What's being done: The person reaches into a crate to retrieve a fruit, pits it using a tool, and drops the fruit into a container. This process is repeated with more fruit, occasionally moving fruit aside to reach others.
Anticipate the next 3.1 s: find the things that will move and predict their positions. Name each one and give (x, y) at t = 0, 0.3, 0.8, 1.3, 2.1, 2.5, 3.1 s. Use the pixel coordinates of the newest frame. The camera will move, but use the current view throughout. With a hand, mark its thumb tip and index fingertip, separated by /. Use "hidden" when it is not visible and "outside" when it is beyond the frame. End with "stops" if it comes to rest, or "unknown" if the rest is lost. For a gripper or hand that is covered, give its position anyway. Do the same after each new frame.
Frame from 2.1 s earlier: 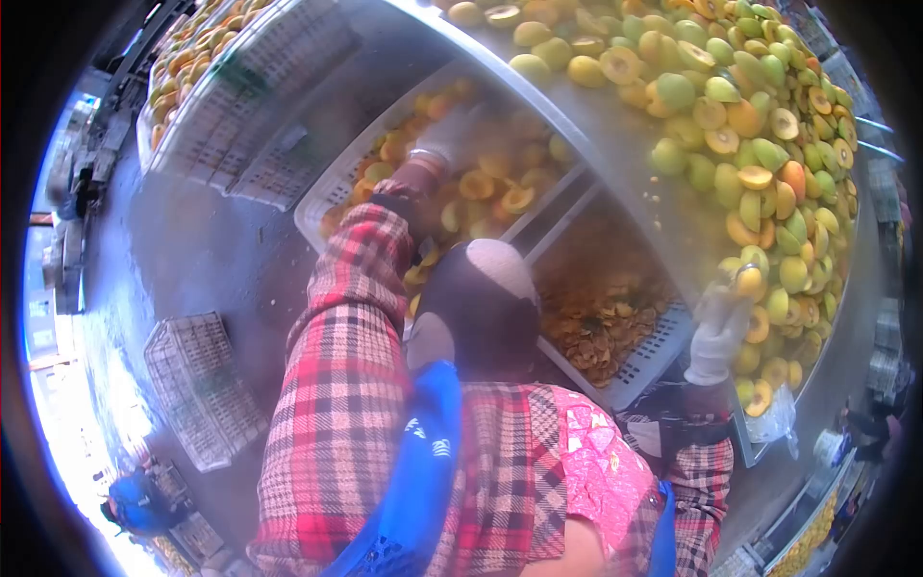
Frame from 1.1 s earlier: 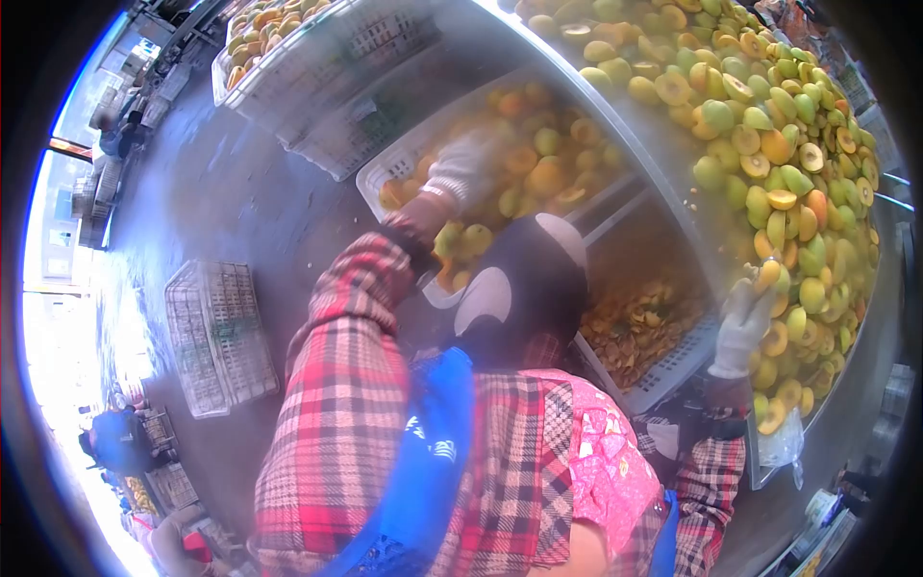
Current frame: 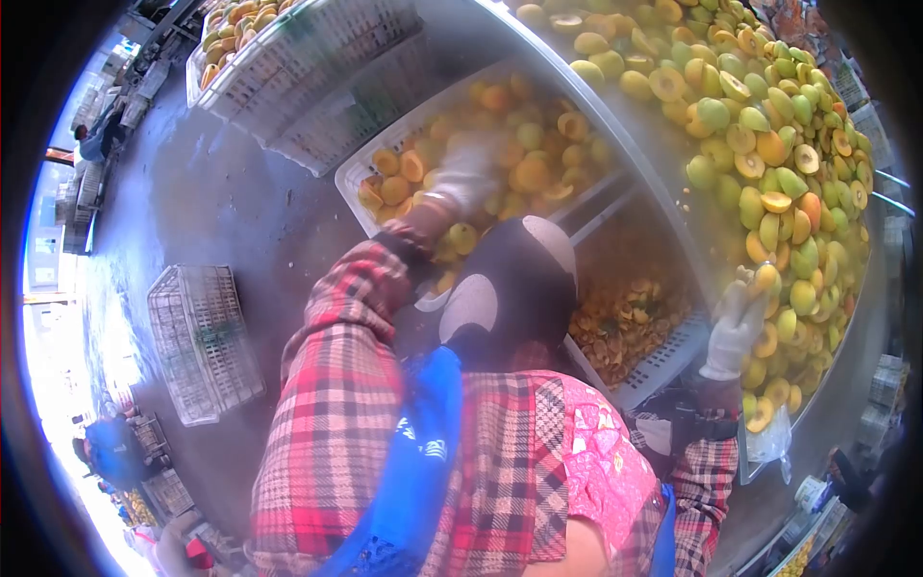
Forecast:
small yellow peach piece: (764, 278) (765, 279) (767, 276) (764, 279) (765, 302) stops
left hand: (505, 176)/(504, 144) (532, 189)/(530, 154) (423, 179)/(402, 151) (456, 229)/(457, 210) (528, 116)/(524, 99) (605, 164)/(606, 143) (556, 118)/(550, 86)
right hand: (736, 288)/(754, 270) (736, 287)/(757, 270) (739, 283)/(748, 267) (738, 287)/(759, 268) (739, 298)/(745, 284) (739, 296)/(743, 282) (740, 301)/(753, 288)

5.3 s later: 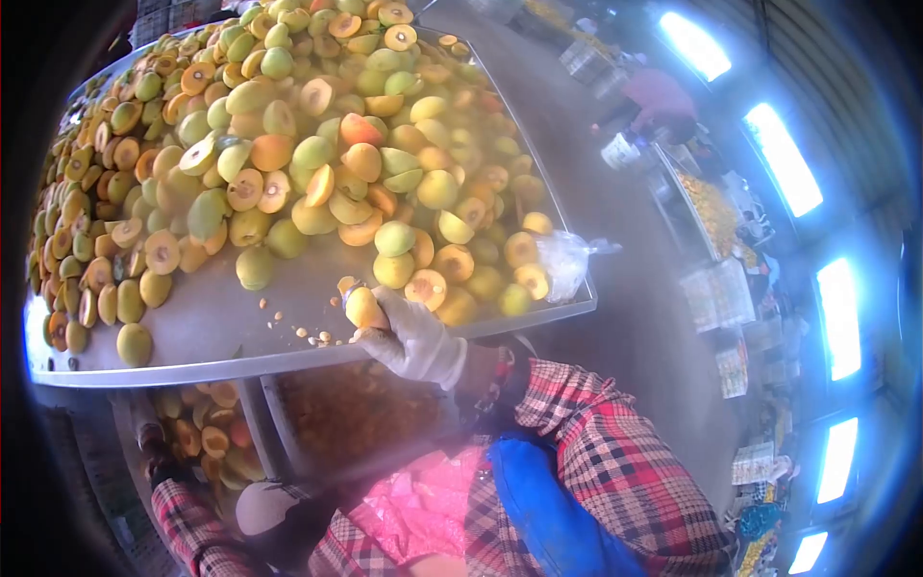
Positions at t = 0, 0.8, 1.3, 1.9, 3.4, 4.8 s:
wooden-handled pitting tool: (348, 288) (343, 282) hidden hidden (453, 415) (412, 417)
small yellow peach piece: (365, 309) (360, 305) (366, 406) hidden hidden hidden
yellow-green peach half: (394, 238) (394, 238) (394, 238) (396, 232) (372, 367) (367, 379)
left hand: (126, 378)/(118, 376) (214, 460)/(178, 444) (199, 483)/(168, 462) (430, 272)/(407, 224) (402, 397)/(385, 363) (357, 400)/(383, 385)
right hand: (357, 337)/(362, 307) (364, 333)/(374, 312) (388, 422)/(388, 404) (436, 422)/(430, 410) (463, 391)/(443, 435) (422, 438)/(402, 394)

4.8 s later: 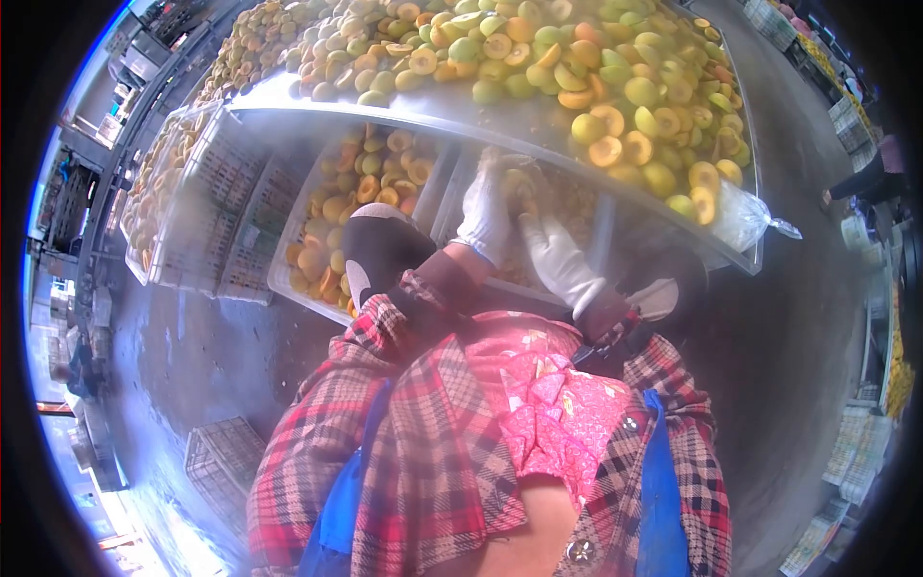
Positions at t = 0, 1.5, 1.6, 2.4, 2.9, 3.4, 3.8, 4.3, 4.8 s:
wooden-handled pitting tool: (528, 206) (500, 236) (494, 231) (523, 245) (516, 231) (545, 202) (545, 200) (537, 204) (534, 203)
yellow-green peach half: (519, 183) (507, 205) (497, 197) hidden hidden hidden hidden hidden hidden
yellow-green peach half: (587, 128) (587, 128) (587, 128) (587, 128) (554, 144) (518, 163) (528, 175) stops
left hand: (496, 157)/(522, 168) (494, 156)/(518, 190) (468, 150)/(501, 177) (539, 129)/(531, 98) (557, 111)/(552, 100) (503, 141)/(522, 136) (518, 155)/(539, 149) (514, 158)/(530, 160) (502, 148)/(526, 158)
right hand: (522, 217)/(534, 193) (510, 227)/(498, 256) (510, 224)/(497, 256) (521, 248)/(517, 260) (520, 226)/(510, 242) (544, 204)/(537, 203) (543, 200)/(541, 198) (528, 212)/(523, 206) (530, 206)/(528, 198)

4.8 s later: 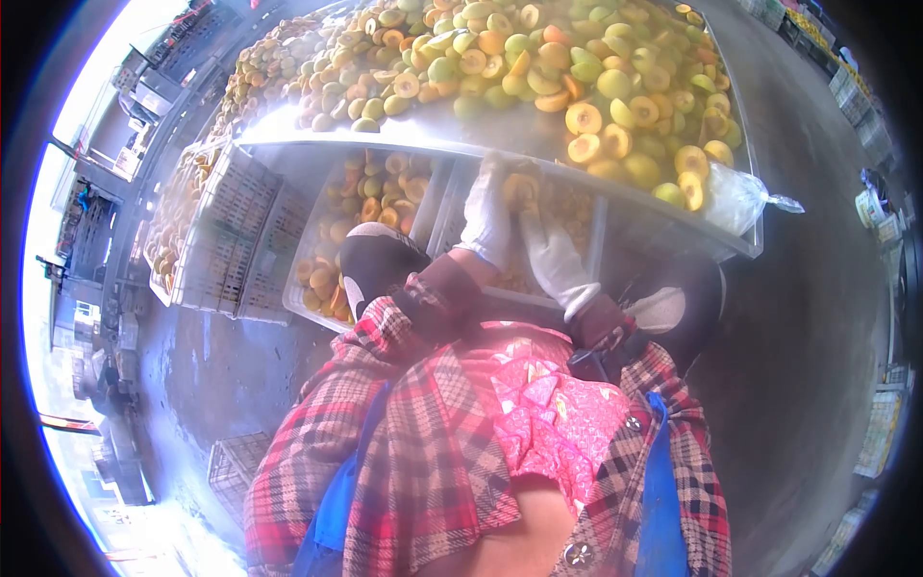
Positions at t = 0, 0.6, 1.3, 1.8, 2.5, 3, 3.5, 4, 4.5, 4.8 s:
wooden-handled pitting tool: (529, 211) (510, 230) (485, 257) (518, 245) (544, 268) (547, 242) (551, 207) (545, 205) (527, 227) (522, 236)
yellow-green peach half: (521, 188) (490, 192) (450, 198) hidden hidden hidden hidden hidden hidden hidden
orange peach half: (584, 147) (584, 147) (584, 147) (584, 147) (584, 147) (589, 137) (527, 171) (534, 184) (530, 199) hidden
left hand: (493, 159)/(518, 167) (510, 165)/(531, 194) (397, 164)/(437, 173) (330, 301)/(327, 295) (596, 149)/(580, 113) (592, 146)/(587, 128) (499, 148)/(526, 146) (512, 167)/(533, 158) (506, 155)/(538, 185) (512, 173)/(537, 214)
right hand: (523, 213)/(524, 207) (515, 233)/(510, 250) (498, 240)/(489, 278) (522, 250)/(520, 269) (538, 273)/(551, 269) (536, 290)/(546, 288) (547, 210)/(546, 205) (540, 209)/(536, 205) (527, 226)/(520, 247) (521, 236)/(511, 274)

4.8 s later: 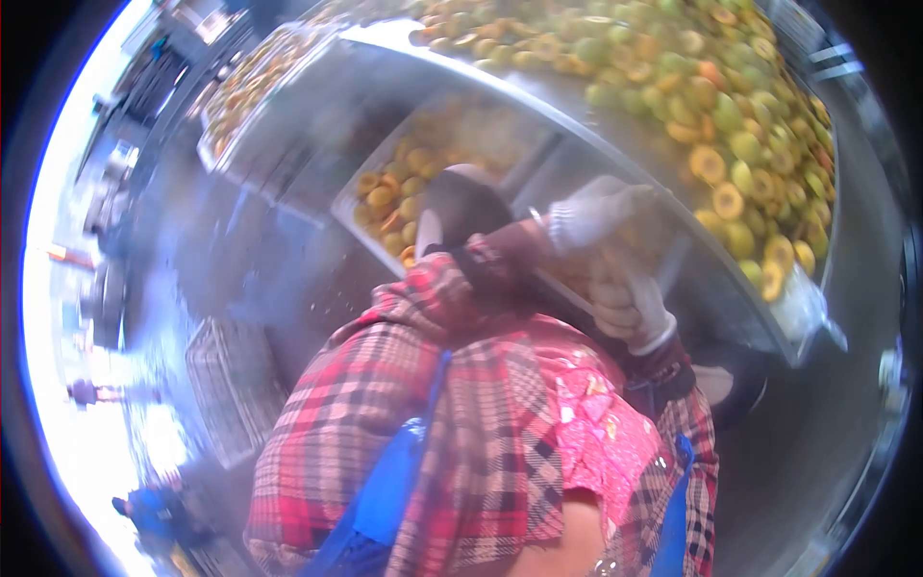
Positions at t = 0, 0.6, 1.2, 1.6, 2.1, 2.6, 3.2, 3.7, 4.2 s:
wooden-handled pitting tool: (622, 243) (607, 255) (621, 249) (630, 247) (669, 225) (670, 218) (648, 226) (636, 236) (612, 248)
orange peach half: (707, 164) (707, 164) (709, 167) (702, 174) (648, 164) (646, 190) (639, 196) (640, 211) (623, 218)
left hand: (645, 186)/(645, 230) (407, 114)/(427, 111) (714, 177)/(724, 141) (708, 184)/(707, 157) (653, 147)/(664, 144) (646, 160)/(661, 165) (643, 161)/(654, 171) (657, 168)/(663, 200) (645, 181)/(650, 210)
right hand: (622, 242)/(601, 272) (623, 244)/(597, 269) (631, 242)/(608, 262) (639, 240)/(616, 261) (670, 233)/(659, 231) (672, 221)/(664, 217) (647, 228)/(637, 224) (641, 237)/(621, 254) (626, 242)/(606, 269)

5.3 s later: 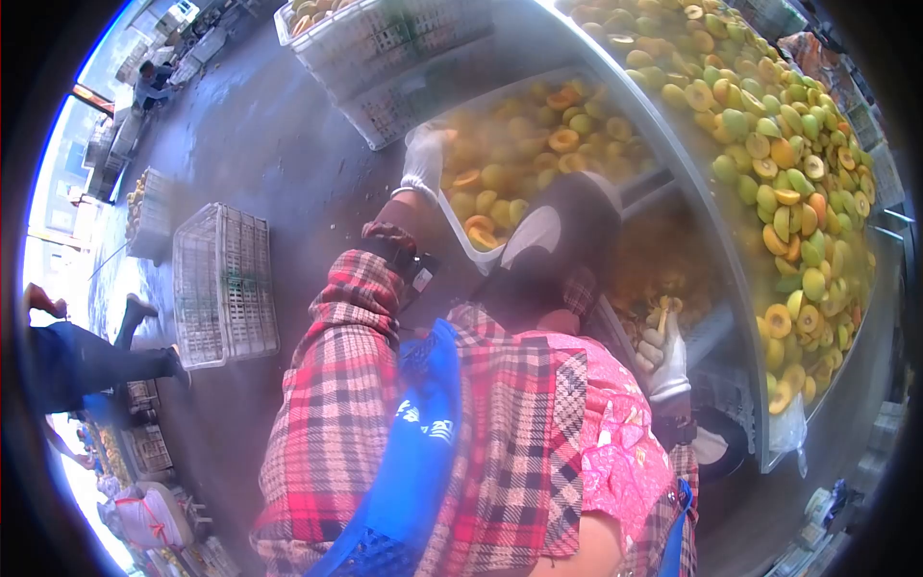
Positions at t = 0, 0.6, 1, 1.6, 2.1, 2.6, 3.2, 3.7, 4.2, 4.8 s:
wooden-handled pitting tool: (663, 314) (676, 289) (713, 295) (707, 336) (699, 347) (756, 358) (759, 352) (754, 347) (752, 357) (560, 399)
orange peach half: (777, 320) (777, 320) (777, 320) (777, 320) (773, 311) (767, 300) (756, 324) (753, 316) (760, 330) (608, 355)
left hand: (447, 131)/(450, 123) (463, 169)/(456, 140) (696, 242)/(704, 214) (750, 326)/(772, 302) (787, 338)/(806, 305) (786, 284)/(782, 299) (772, 319)/(776, 318) (781, 310)/(778, 322) (787, 317)/(783, 326) (633, 333)/(628, 367)
right hand: (677, 310)/(655, 320) (662, 307)/(667, 303) (693, 315)/(709, 308) (700, 341)/(709, 342) (692, 359)/(695, 356) (761, 363)/(751, 350) (760, 357)/(761, 343) (759, 357)/(749, 333) (754, 361)/(740, 336) (580, 405)/(543, 409)

